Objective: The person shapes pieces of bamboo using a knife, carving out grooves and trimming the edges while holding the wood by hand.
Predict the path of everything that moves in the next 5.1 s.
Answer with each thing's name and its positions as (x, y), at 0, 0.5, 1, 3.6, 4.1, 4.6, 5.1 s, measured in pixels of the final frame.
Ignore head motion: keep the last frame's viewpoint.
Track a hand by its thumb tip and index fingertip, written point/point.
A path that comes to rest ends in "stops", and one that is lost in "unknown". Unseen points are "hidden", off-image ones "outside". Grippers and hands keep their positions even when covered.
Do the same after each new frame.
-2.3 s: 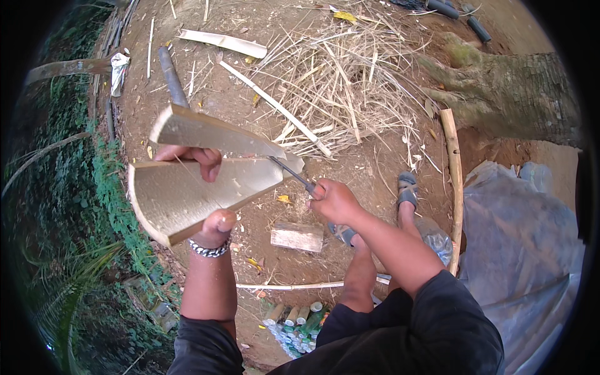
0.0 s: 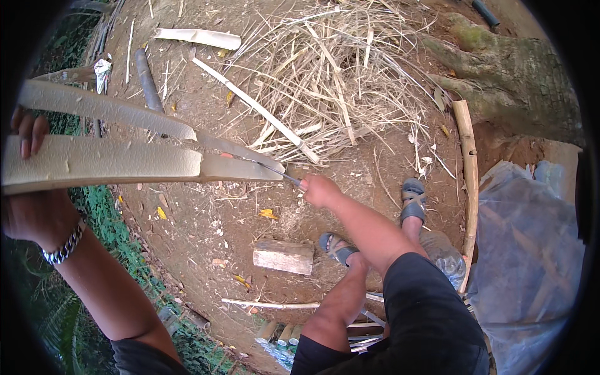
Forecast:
long knife with reddish handle: (277, 172) (283, 180) (282, 183) (302, 180) (334, 184) (370, 215) (103, 304)
wide curved bamboo piece: hidden (149, 190) (155, 193) (152, 199) (150, 297) (132, 307) (114, 328)
narrow dark bamboo strip: hidden (145, 139) (146, 128) (325, 91) stops
right hand: (306, 192)/(307, 187) (301, 204)/(305, 197) (295, 214)/(301, 212) (321, 194)/(325, 193) (347, 198)/(355, 201) (395, 243)/(403, 233) outside/(180, 364)

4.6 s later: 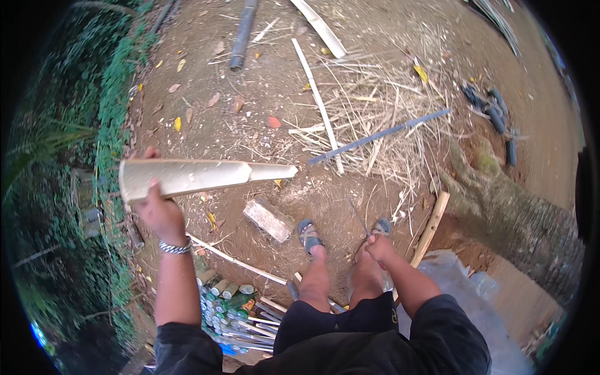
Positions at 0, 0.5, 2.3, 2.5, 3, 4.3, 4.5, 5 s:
long knife with reddish handle: (360, 219) (240, 156) (211, 201) (212, 199) (208, 198) (226, 188) (237, 194) (260, 226)
wide curved bamboo piece: (211, 175) (220, 180) (237, 209) (239, 209) (239, 209) (249, 214) (259, 220) (257, 223)
left hand: (153, 176)/(139, 154) (208, 173)/(208, 164) (213, 206)/(218, 202) (216, 206)/(220, 203) (215, 207)/(218, 202) (49, 243)/(55, 125) unknown
right hand: (366, 244)/(373, 242) (278, 258)/(291, 227) (244, 295)/(264, 269) (244, 294)/(263, 271) (249, 291)/(266, 267) (267, 285)/(281, 274) (267, 287)/(280, 280) (274, 294)/(284, 282)

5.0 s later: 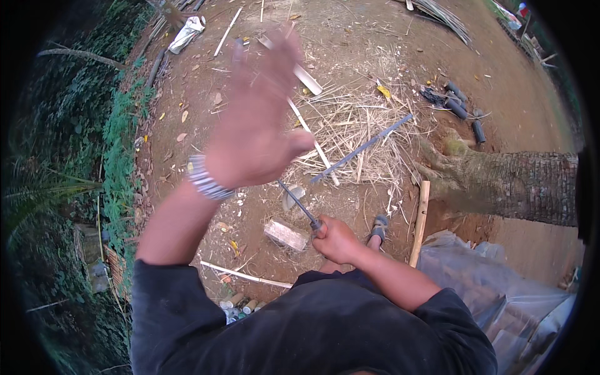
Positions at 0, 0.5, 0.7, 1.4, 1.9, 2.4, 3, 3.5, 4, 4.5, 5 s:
long knife with reddish handle: (294, 199) (297, 205) (299, 193) (312, 148) (273, 151) (263, 161) (294, 167) (310, 170) (311, 180) (317, 163) (325, 164)
wide curved bamboo piece: (292, 197) (294, 203) (299, 194) (307, 158) (286, 157) (274, 166) (290, 147) (310, 143) (321, 144) (317, 153) (333, 157)
split bamboo slat: hidden hidden hidden hidden hidden hidden (306, 145) (327, 140) (333, 139) (328, 144) (324, 136)
left hand: (310, 131)/(295, 72) (304, 151)/(298, 113) (288, 170)/(298, 145) (281, 135)/(284, 126) (288, 154)/(270, 150) (265, 167)/(257, 163) (298, 139)/(290, 134) (319, 134)/(314, 136) (330, 140)/(326, 135) (318, 136)/(317, 121) (311, 150)/(305, 145)
right hand: (311, 240)/(314, 232) (323, 237)/(325, 232) (327, 227)/(330, 222) (340, 168)/(342, 169) (301, 198)/(305, 193) (296, 202)/(299, 198) (303, 198)/(307, 195) (318, 194)/(320, 188) (308, 200)/(312, 198) (317, 195)/(321, 193) (336, 190)/(337, 188)

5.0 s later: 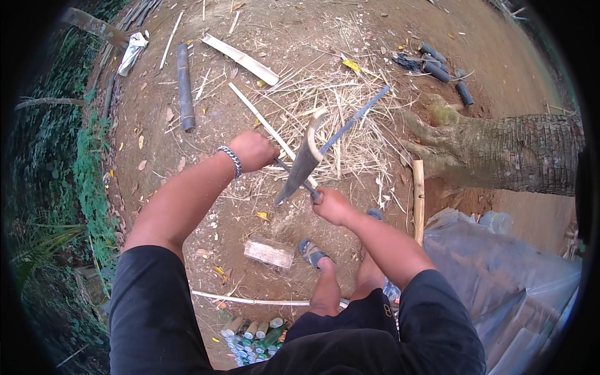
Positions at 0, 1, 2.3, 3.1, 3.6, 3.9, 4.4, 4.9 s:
long knife with reddish handle: (293, 175) (275, 160) (263, 182) (265, 191) (299, 178) (284, 196) (276, 198) (278, 197)
wide curved bamboo piece: (302, 164) (266, 139) (231, 163) (227, 167) (282, 137) (251, 143) (233, 157) (233, 155)
split bamboo slat: (287, 138) (273, 121) (244, 149) (236, 146) (292, 93) (260, 121) (252, 138) (251, 133)
left hand: (271, 162)/(262, 157) (269, 146)/(259, 114) (232, 158)/(226, 144) (222, 156)/(217, 136) (280, 136)/(284, 104) (257, 139)/(240, 107) (240, 148)/(229, 123) (241, 146)/(232, 125)
right hand: (315, 206)/(316, 201) (298, 188)/(301, 182) (276, 211)/(285, 203) (282, 210)/(283, 207) (312, 180)/(312, 177) (294, 210)/(296, 207) (287, 216)/(288, 212) (290, 215)/(291, 210)

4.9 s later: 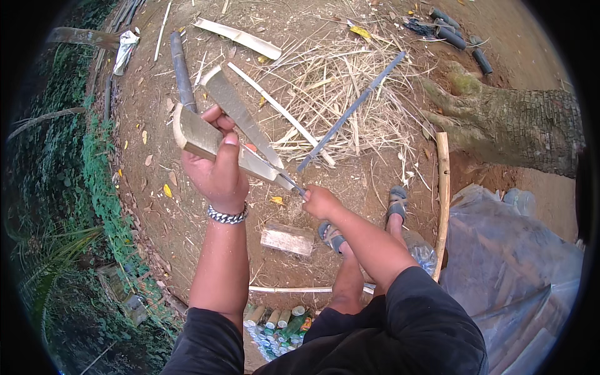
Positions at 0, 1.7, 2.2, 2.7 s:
long knife with reddish handle: (292, 183) (291, 186) (295, 162) (298, 180)
wide curved bamboo piece: (220, 147) hidden hidden (272, 125)
split bamboo slat: (241, 116) hidden hidden (283, 110)
right hand: (306, 202)/(308, 196) (299, 196)/(301, 192) (322, 171)/(322, 169) (309, 193)/(311, 192)

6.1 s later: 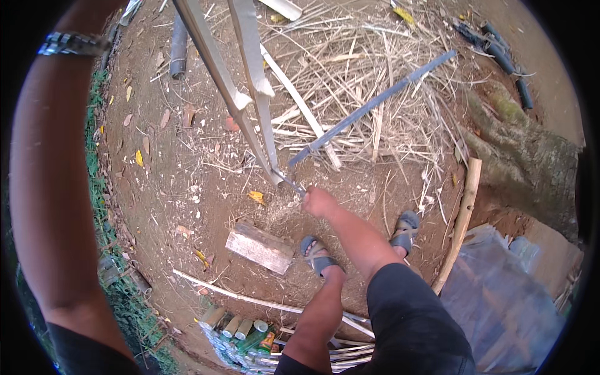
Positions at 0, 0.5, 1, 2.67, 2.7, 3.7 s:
long knife with reddish handle: (290, 183) (277, 207) stops
wide curved bamboo piece: (225, 84) hidden (40, 280) outside outside outside
split bamboo slat: (255, 70) outside (200, 303) (308, 371) (306, 369) (299, 354)

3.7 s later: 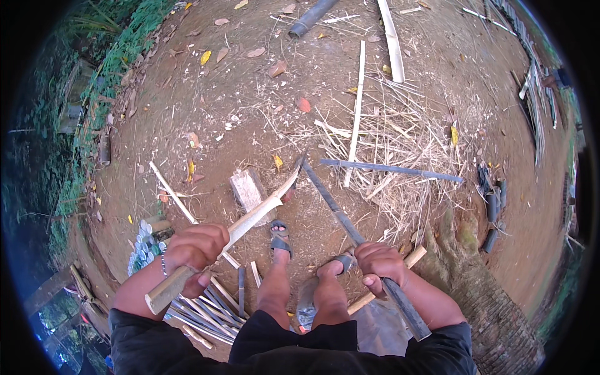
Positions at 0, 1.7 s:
long knife with reddish handle: (293, 180) (298, 167)
wide curved bamboo piece: (239, 228) (288, 115)
split bamboo slat: (361, 244) (326, 100)
left hand: (217, 278)/(201, 268) (232, 34)/(268, 13)
right hand: (363, 278)/(373, 278) (292, 190)/(295, 195)

